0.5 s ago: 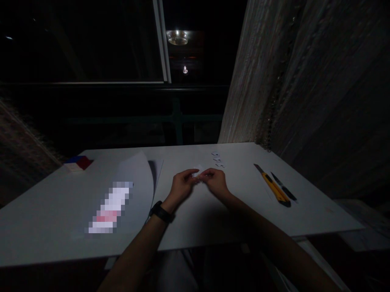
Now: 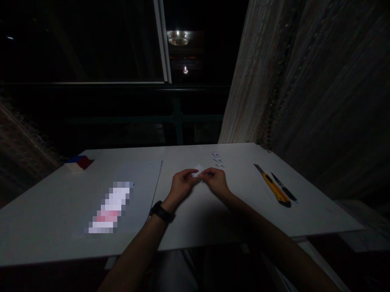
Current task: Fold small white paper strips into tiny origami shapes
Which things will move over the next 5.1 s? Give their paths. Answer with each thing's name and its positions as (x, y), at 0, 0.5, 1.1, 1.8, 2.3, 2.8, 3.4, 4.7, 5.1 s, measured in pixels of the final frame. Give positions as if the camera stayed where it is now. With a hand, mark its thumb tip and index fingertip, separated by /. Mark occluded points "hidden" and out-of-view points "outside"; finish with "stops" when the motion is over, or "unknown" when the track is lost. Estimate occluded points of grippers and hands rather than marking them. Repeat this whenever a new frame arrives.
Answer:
left hand: (200, 178)/(198, 172) (198, 178)/(197, 171) (200, 178)/(196, 172) (199, 177)/(190, 163) (199, 176)/(191, 166) (200, 176)/(192, 167) (198, 175)/(190, 167) (198, 175)/(189, 162) (196, 174)/(187, 161)

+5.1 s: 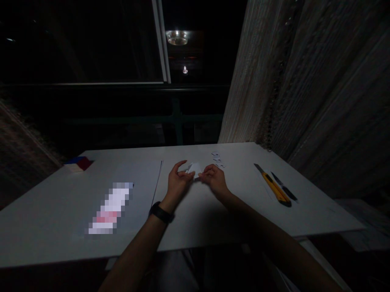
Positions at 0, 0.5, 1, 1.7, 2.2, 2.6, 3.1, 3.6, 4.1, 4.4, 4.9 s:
small folded white paper: (194, 170) (194, 169) (195, 169) (194, 170) (195, 172) (198, 182) (199, 183) (200, 179) stops
left hand: (195, 174)/(187, 161) (199, 176)/(188, 163) (199, 175)/(190, 164) (197, 175)/(189, 164) (198, 178)/(191, 166) (200, 185)/(196, 173) (200, 184)/(194, 173) (202, 182)/(197, 172) (201, 177)/(200, 185) (204, 181)/(199, 187) (203, 182)/(200, 185)
right hand: (199, 174)/(205, 173) (199, 174)/(205, 172) (200, 175)/(206, 172) (198, 176)/(207, 171) (200, 174)/(204, 163) (199, 175)/(197, 176) (200, 178)/(201, 175) (201, 175)/(204, 169) stops

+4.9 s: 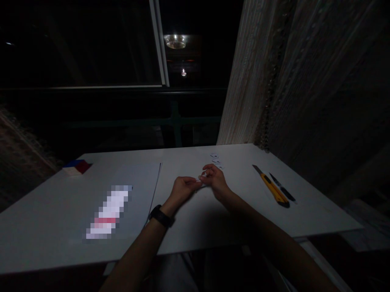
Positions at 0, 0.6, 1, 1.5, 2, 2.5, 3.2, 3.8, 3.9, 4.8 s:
left hand: (202, 184)/(199, 187) (198, 179)/(196, 180) (198, 177)/(197, 178) (201, 183)/(196, 177) (196, 178)/(193, 172) (194, 177)/(192, 171) (195, 179)/(194, 170) (202, 183)/(198, 175) (201, 182)/(197, 174) (199, 181)/(197, 176)
right hand: (200, 178)/(205, 169) (203, 170)/(202, 170) (202, 175)/(201, 174) (203, 173)/(204, 171) (201, 175)/(200, 171) (201, 176)/(201, 171) (200, 178)/(201, 171) (197, 180)/(202, 172) (198, 178)/(201, 170) (196, 187)/(201, 186)

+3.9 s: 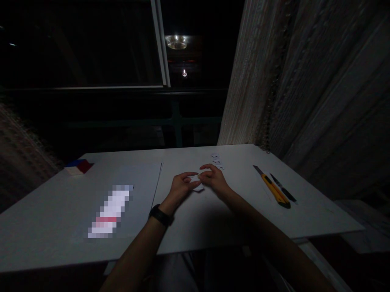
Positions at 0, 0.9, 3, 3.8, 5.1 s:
small folded white paper: (197, 182) (196, 181) (194, 174) (196, 175) (199, 173)
left hand: (201, 182)/(197, 175) (200, 181)/(198, 176) (188, 169)/(192, 178) (195, 174)/(193, 182) (197, 174)/(196, 182)
right hand: (199, 178)/(202, 170) (197, 187)/(202, 186) (205, 177)/(196, 175) (199, 176)/(198, 175) (199, 177)/(199, 176)

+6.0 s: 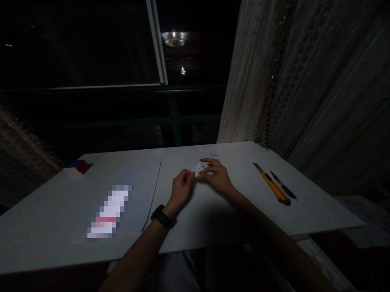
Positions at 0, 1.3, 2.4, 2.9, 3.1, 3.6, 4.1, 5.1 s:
right hand: (199, 176)/(200, 174) (201, 170)/(205, 164) (194, 164)/(197, 162) (194, 164)/(197, 163) (194, 164)/(197, 162) (191, 163)/(196, 168) (195, 166)/(201, 169) (197, 166)/(202, 167)

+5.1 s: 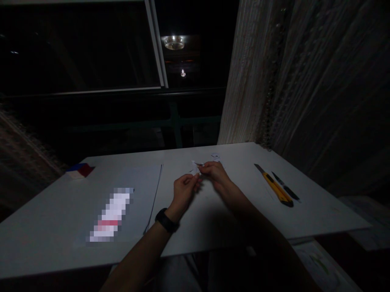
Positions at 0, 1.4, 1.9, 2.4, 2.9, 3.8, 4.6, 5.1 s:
small folded white paper: (195, 169) (197, 170) (198, 172) (196, 174) (196, 171) (196, 172) (193, 177) (194, 177)
left hand: (199, 176)/(198, 180) (200, 178)/(197, 182) (201, 178)/(198, 182) (200, 179)/(198, 184) (198, 177)/(198, 181) (198, 177)/(198, 182) (189, 169)/(190, 180) (192, 171)/(192, 177)
right hand: (198, 168)/(203, 169) (204, 161)/(199, 166) (199, 167)/(200, 171) (199, 173)/(200, 173) (196, 170)/(198, 171) stops

